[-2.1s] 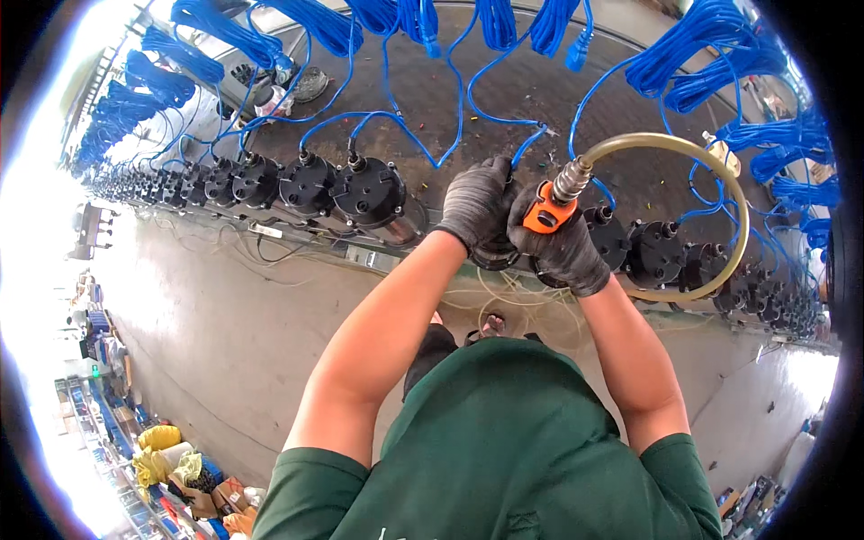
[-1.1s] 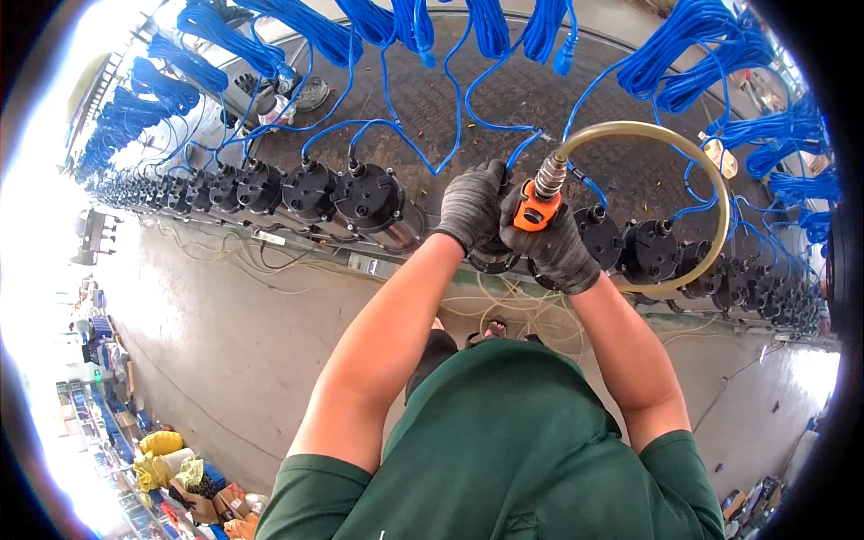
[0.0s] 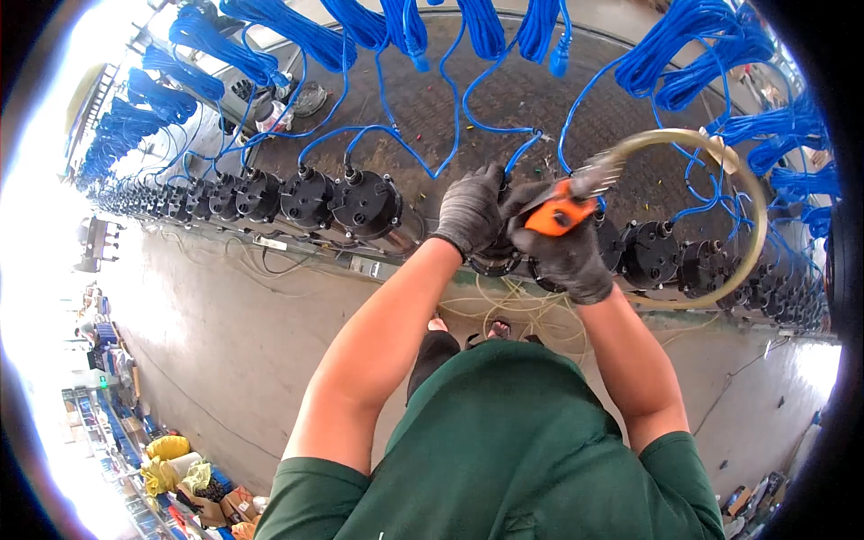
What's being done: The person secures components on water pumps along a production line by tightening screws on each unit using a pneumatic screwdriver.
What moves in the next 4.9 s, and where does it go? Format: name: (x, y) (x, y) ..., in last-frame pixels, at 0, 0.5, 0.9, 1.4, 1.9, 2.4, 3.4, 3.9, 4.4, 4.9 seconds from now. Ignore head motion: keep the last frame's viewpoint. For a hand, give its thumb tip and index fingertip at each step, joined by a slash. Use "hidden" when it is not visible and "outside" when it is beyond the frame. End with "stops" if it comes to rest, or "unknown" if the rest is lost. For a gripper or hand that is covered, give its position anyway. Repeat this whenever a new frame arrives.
orange pneumatic screwdriver: (560, 212) (637, 228) (634, 225) (631, 223) (634, 223) (639, 243) (522, 226) (535, 222) (548, 200) (520, 213)
black-capped steel water pump: (495, 240) (491, 211) (470, 190) (467, 191) (478, 211) (505, 230) (358, 208) stops
black-capped steel water pump: (545, 269) (545, 269) (545, 269) (545, 269) (545, 269) (545, 269) (498, 224) (417, 208) stops
left hand: (505, 206)/(498, 180) (488, 154)/(487, 152) (480, 123)/(475, 125) (473, 127)/(474, 126) (474, 163)/(477, 154) (498, 190)/(490, 180) (498, 257)/(480, 195) (466, 210)/(459, 171) (529, 221)/(539, 127) (503, 239)/(521, 169)
right hand: (521, 241)/(521, 197) (648, 224)/(615, 204) (638, 226)/(617, 207) (627, 225)/(612, 207) (628, 224)/(612, 203) (602, 245)/(608, 203) (477, 247)/(481, 227) (498, 226)/(501, 214) (546, 208)/(521, 185) (537, 213)/(518, 191)

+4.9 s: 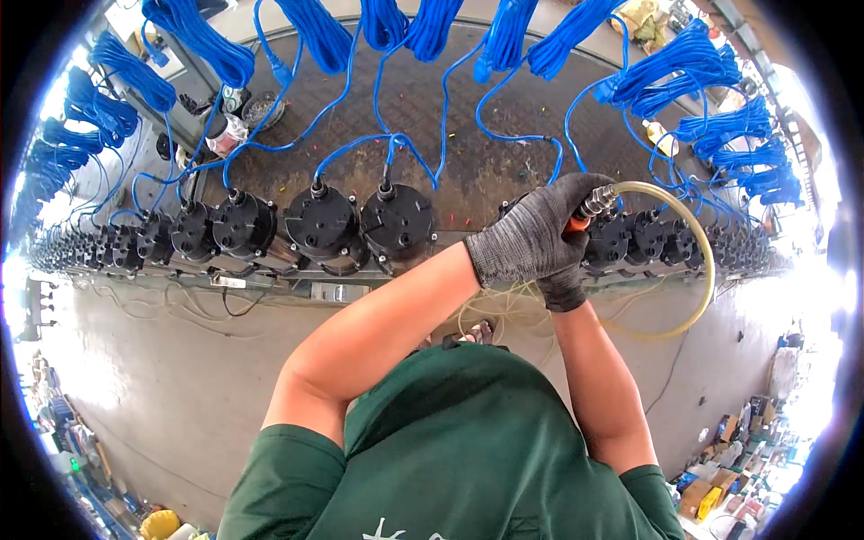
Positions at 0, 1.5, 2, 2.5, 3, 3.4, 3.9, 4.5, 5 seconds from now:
orange pneumatic screwdriver: (581, 219) (578, 220) (577, 217) (576, 223) (571, 222) (569, 214) (560, 217) stops
black-capped steel water pump: (514, 216) hidden hidden hidden hidden hidden (518, 244) stops
left hand: (588, 243)/(604, 185) (594, 241)/(596, 183) (598, 240)/(592, 171) (587, 242)/(598, 197) (586, 252)/(597, 198) (575, 232)/(578, 182) (514, 249)/(529, 200) (512, 246)/(527, 199) (510, 242)/(525, 200)
right hand: (577, 217)/(560, 198) (538, 220)/(543, 192) (528, 221)/(538, 191) (534, 224)/(538, 196) (523, 232)/(536, 195) (526, 230)/(538, 199) (520, 228)/(531, 212) stops

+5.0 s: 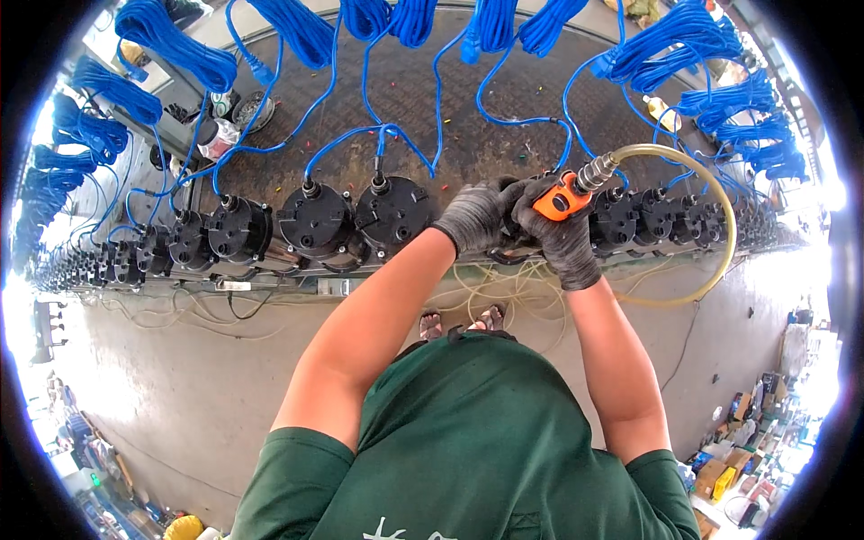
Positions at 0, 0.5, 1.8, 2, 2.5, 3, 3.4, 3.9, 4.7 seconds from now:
orange pneumatic screwdriver: (563, 198) (563, 198) (561, 135) (549, 138) (550, 136) (545, 136) (546, 137) (685, 189) (684, 209)
black-capped steel water pump: (394, 217) (394, 217) (394, 217) (394, 217) (394, 217) (394, 217) (394, 217) (394, 217) (508, 189)
black-capped steel water pump: (520, 231) (519, 232) (534, 221) (536, 219) (531, 220) (529, 219) (529, 221) (524, 220) (603, 225)
left hand: (514, 228)/(527, 184) (515, 229)/(526, 185) (524, 247)/(506, 198) (520, 249)/(503, 198) (517, 253)/(503, 197) (510, 235)/(502, 197) (513, 253)/(502, 200) (509, 238)/(501, 205) (511, 153)/(509, 144)
right hand: (522, 213)/(531, 194) (523, 214)/(530, 196) (523, 148)/(536, 136) (509, 167)/(519, 141) (511, 160)/(523, 135) (508, 162)/(519, 142) (509, 162)/(521, 141) (678, 187)/(671, 164) (687, 202)/(670, 189)

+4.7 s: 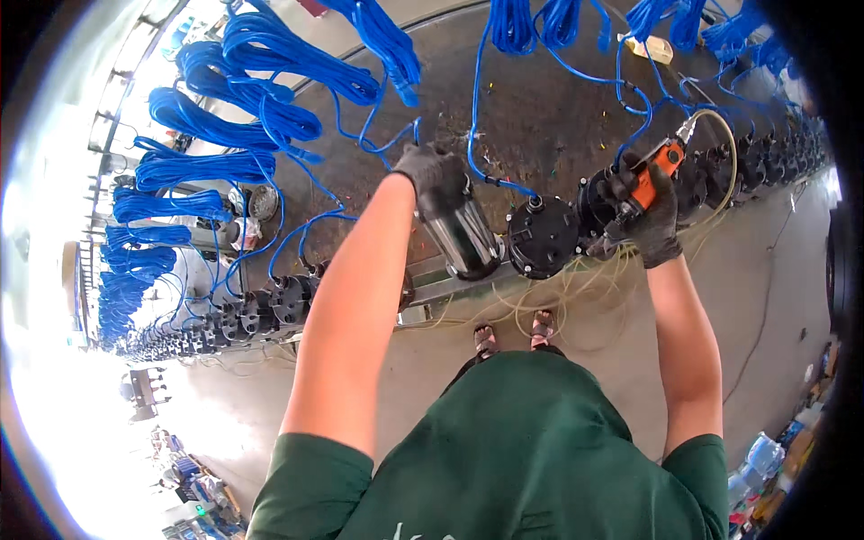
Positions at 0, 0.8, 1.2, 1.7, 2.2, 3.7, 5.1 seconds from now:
orange pneumatic screwdriver: (653, 177) (647, 174) (650, 176) (646, 173) (644, 171) (655, 180) (615, 225)
black-capped steel water pump: (455, 220) (421, 226) (432, 262) (429, 236) (422, 219) (420, 267) (407, 268)
left hand: (440, 187)/(442, 175) (407, 187)/(425, 169) (436, 268)/(427, 235) (420, 176)/(397, 186) (401, 162)/(381, 163) (422, 255)/(411, 241) (588, 266)/(588, 260)
right hand: (654, 166)/(626, 157) (646, 168)/(621, 159) (646, 169)/(622, 159) (643, 164)/(625, 160) (640, 160)/(624, 157) (651, 178)/(630, 163) (578, 250)/(576, 215)

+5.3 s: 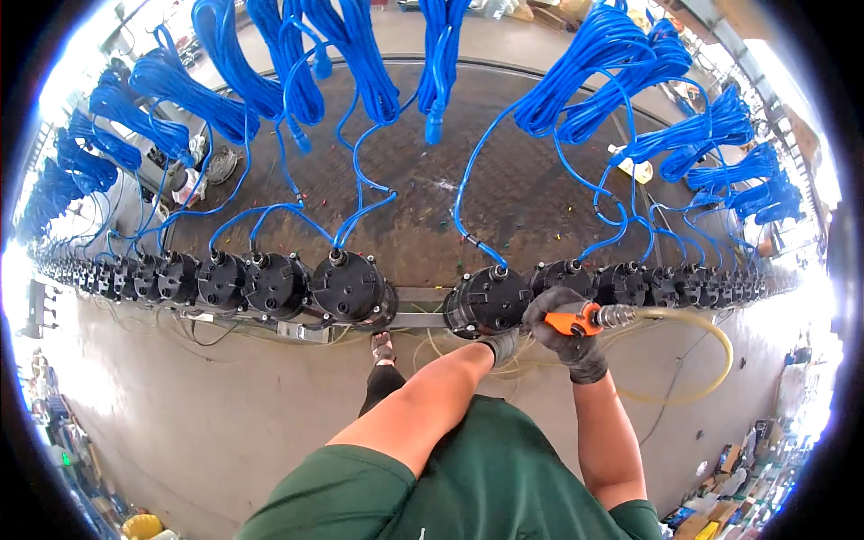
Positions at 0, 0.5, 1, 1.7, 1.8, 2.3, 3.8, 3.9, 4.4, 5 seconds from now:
orange pneumatic screwdriver: (574, 321) (580, 309) (600, 301) (518, 236) (519, 235) (513, 225) (507, 203) (513, 208) (502, 215) (508, 212)
left hand: (512, 337)/(512, 332) (446, 336)/(448, 330) (459, 302)/(465, 282) (459, 294)/(463, 286) (460, 295)/(463, 286) (460, 297)/(462, 288) (494, 272)/(496, 244) (492, 272)/(497, 245) (486, 287)/(477, 246) (434, 319)/(435, 306)
right hand: (529, 328)/(534, 310) (535, 316)/(542, 309) (554, 316)/(560, 287) (482, 248)/(491, 218) (490, 244)/(492, 215) (474, 244)/(483, 213) (470, 234)/(476, 202) (476, 235)/(485, 209) (467, 243)/(474, 217) (470, 243)/(479, 215)

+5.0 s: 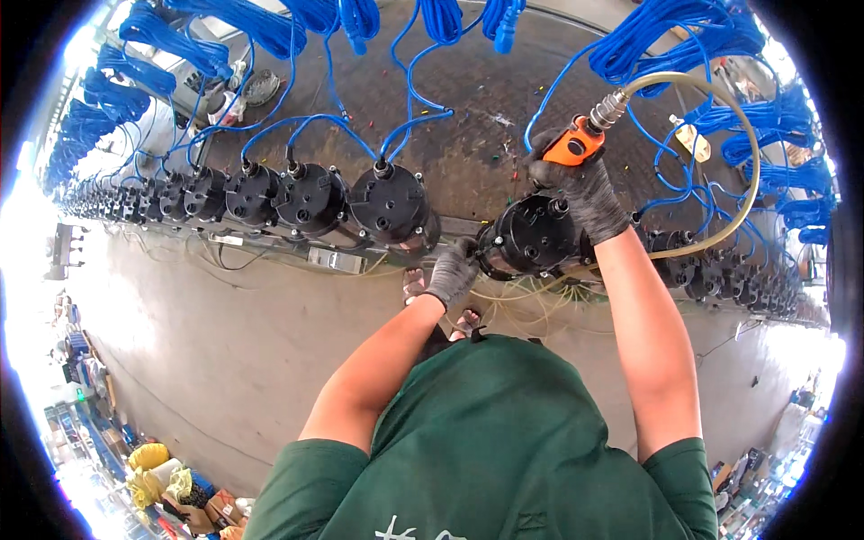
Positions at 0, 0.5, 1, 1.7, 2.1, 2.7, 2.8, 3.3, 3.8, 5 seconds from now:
orange pneumatic screwdriver: (574, 143) (584, 201) (551, 210) (542, 198) (538, 190) (535, 192) (534, 190) (536, 187) (535, 183) (656, 269)
black-capped steel water pump: (529, 238) (517, 244) (510, 250) (510, 252) (517, 250) (516, 249) (514, 249) (518, 250) (519, 247) (553, 237)
left hand: (474, 257)/(476, 244) (477, 254)/(476, 245) (478, 256)/(475, 245) (504, 266)/(488, 232) (515, 264)/(491, 224) (512, 259)/(496, 232) (512, 259)/(494, 232) (513, 258)/(495, 232) (516, 263)/(491, 226) (484, 305)/(488, 302)
right hand: (530, 170)/(542, 143) (531, 222)/(536, 179) (500, 233)/(507, 211) (497, 224)/(505, 201) (494, 222)/(503, 191) (494, 221)/(502, 192) (495, 221)/(502, 194) (492, 220)/(501, 185) (494, 215)/(503, 183) (617, 271)/(626, 251)

